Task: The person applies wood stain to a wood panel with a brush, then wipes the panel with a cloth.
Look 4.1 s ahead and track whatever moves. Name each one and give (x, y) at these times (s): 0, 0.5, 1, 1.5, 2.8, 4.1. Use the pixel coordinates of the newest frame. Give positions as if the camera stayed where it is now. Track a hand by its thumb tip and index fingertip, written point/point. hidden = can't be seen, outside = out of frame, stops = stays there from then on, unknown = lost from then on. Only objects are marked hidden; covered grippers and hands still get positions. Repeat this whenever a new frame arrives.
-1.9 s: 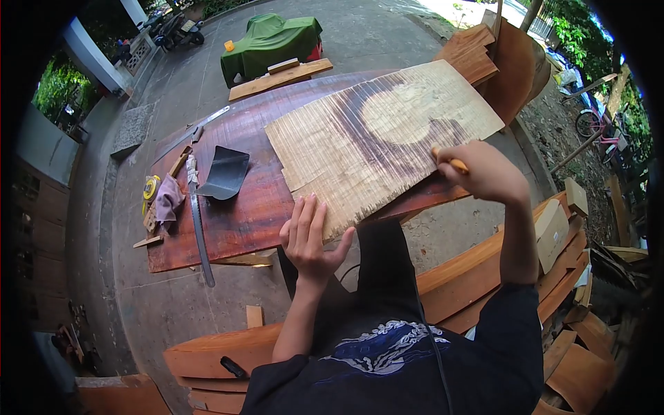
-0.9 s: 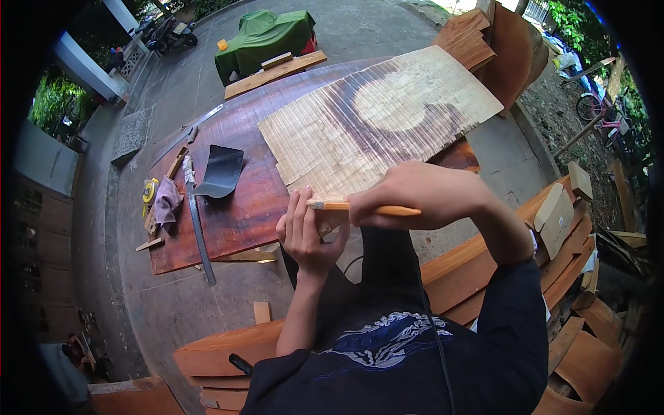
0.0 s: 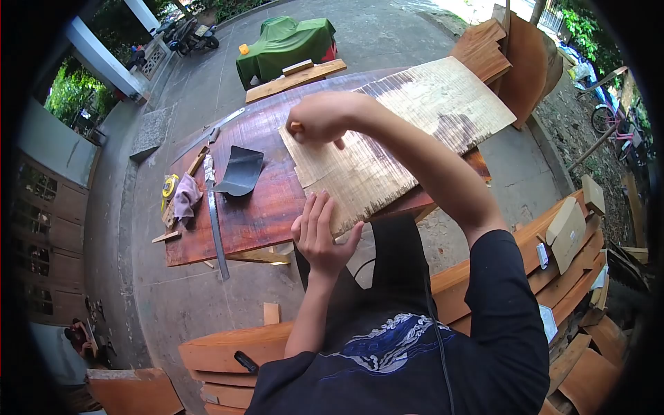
orange-handled paintbrush: (297, 129) (448, 73) (461, 118) (506, 117) (426, 172) (212, 229)
pale wood panel with dark ring: (392, 138) (383, 133) (380, 140) (379, 143) (371, 143) (379, 145)
left hand: (359, 219)/(330, 199) (360, 220)/(331, 200) (359, 221)/(331, 201) (357, 223)/(331, 204) (367, 246)/(321, 204) (198, 207)/(184, 210)
right hand: (305, 134)/(312, 139) (444, 71)/(445, 75) (465, 121)/(466, 128) (502, 121)/(503, 127) (429, 175)/(418, 179) (447, 138)/(447, 136)

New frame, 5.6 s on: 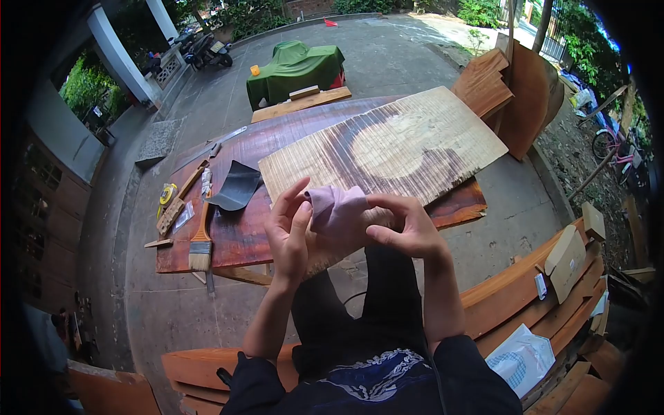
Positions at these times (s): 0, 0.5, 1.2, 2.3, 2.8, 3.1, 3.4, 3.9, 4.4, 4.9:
lilac cloth: (336, 209) (326, 193) (314, 184) (330, 186) (316, 195) (329, 192) (344, 190) (329, 199) (315, 215) (296, 211)
left hand: (305, 205)/(304, 179) (333, 213)/(318, 181) (332, 205)/(320, 190) (340, 213)/(322, 202) (345, 228)/(338, 227) (356, 236)/(341, 241) (347, 236)/(328, 230) (341, 248)/(339, 243) (349, 251)/(338, 239) (364, 240)/(362, 234)
right hand: (368, 231)/(361, 206) (357, 235)/(348, 195) (327, 251)/(326, 179) (331, 258)/(338, 222) (322, 240)/(317, 216) (328, 234)/(322, 204) (331, 227)/(321, 165) (325, 250)/(308, 179) (320, 255)/(302, 225) (309, 257)/(296, 224)

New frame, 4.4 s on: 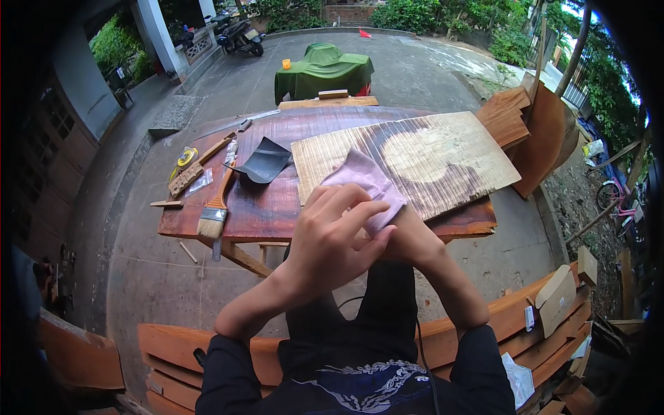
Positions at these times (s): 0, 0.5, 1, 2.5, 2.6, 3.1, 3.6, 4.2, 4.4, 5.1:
lilac cloth: (365, 187) (340, 184) (446, 175) (334, 164) (360, 131) (448, 118) (481, 130) (436, 118) (338, 180) (447, 156)
left hand: (383, 231)/(378, 217) (394, 227)/(393, 222) (364, 238)/(361, 214) (366, 250)/(347, 246) (365, 251)/(347, 248) (365, 249)/(345, 248) (368, 252)/(346, 248) (370, 251)/(348, 250) (375, 253)/(356, 252) (376, 256)/(353, 253)
right hand: (348, 235)/(338, 202) (333, 238)/(326, 205) (426, 187)/(428, 162) (310, 197)/(314, 158) (328, 148)/(347, 148) (423, 115)/(435, 122) (448, 121)/(460, 130) (404, 116)/(421, 117) (326, 207)/(328, 174) (425, 159)/(431, 152)

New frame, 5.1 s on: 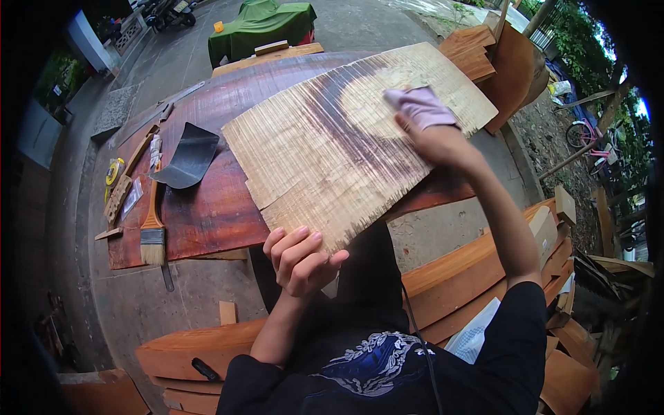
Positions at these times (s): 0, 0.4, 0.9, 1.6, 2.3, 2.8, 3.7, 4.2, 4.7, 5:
lilac cloth: (422, 108) (407, 173) (423, 155) (445, 121) (465, 93) (447, 84) (293, 101) (387, 52) (397, 61) (462, 80)
pale wood panel with dark ring: (351, 137) (351, 135) (351, 129) (355, 129) (355, 127) (356, 127) (367, 124) (356, 124) stops
left hand: (348, 253)/(319, 257) (348, 249)/(321, 252) (351, 235)/(333, 238) stops
right hand: (394, 114)/(399, 102) (372, 216)/(376, 150) (398, 178)/(406, 138) (414, 136)/(423, 109) (437, 86)/(437, 94) (416, 74)/(433, 75) (247, 140)/(284, 117) (356, 55)/(373, 52) (366, 69)/(385, 57) (437, 72)/(441, 76)

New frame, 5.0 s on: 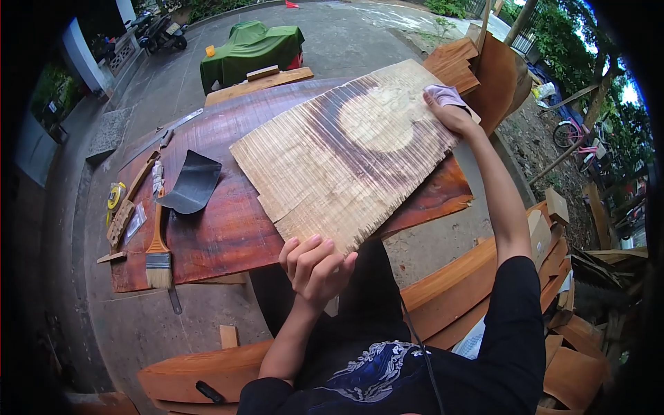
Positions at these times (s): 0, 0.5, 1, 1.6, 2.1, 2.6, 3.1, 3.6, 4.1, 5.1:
lilac cloth: (448, 99) (463, 112) (422, 147) (426, 151) (406, 186) (409, 191) (458, 142) (441, 151) (354, 214) (414, 122)
left hand: (352, 253)/(337, 259) (351, 251)/(338, 260) (346, 254)/(309, 241) (331, 266)/(311, 239) (329, 265)/(316, 240) (330, 262)/(324, 242) (329, 266)/(325, 245) (330, 262)/(329, 246) (331, 269)/(309, 243) (332, 271)/(316, 245)
right hand: (424, 93)/(427, 95) (439, 104)/(441, 102) (400, 160)/(395, 133) (397, 172)/(406, 135) (378, 226)/(382, 164) (389, 228)/(383, 182) (437, 148)/(441, 133) (417, 166)/(427, 145) (339, 270)/(323, 203) (377, 152)/(388, 131)

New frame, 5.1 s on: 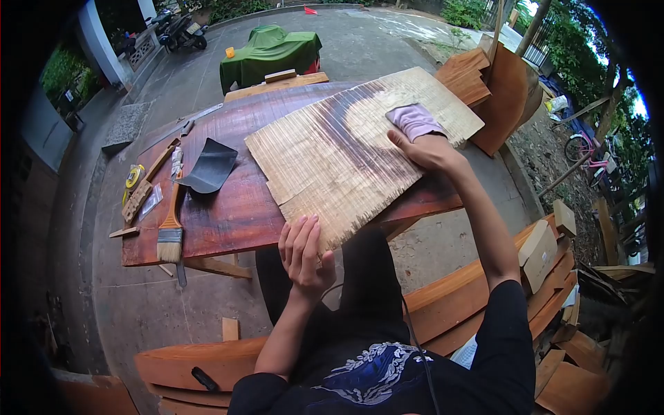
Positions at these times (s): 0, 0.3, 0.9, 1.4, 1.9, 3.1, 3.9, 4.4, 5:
lilac cloth: (415, 121) (389, 165) (442, 140) (423, 160) (427, 141) (347, 90) (427, 133) (446, 127) (422, 155)
right hand: (379, 147)/(391, 130) (368, 206)/(365, 167) (422, 152)/(426, 128) (399, 191)/(401, 150) (406, 160)/(417, 127) (323, 103)/(329, 92) (405, 143)/(407, 121) (424, 129)/(427, 116) (401, 181)/(400, 142)

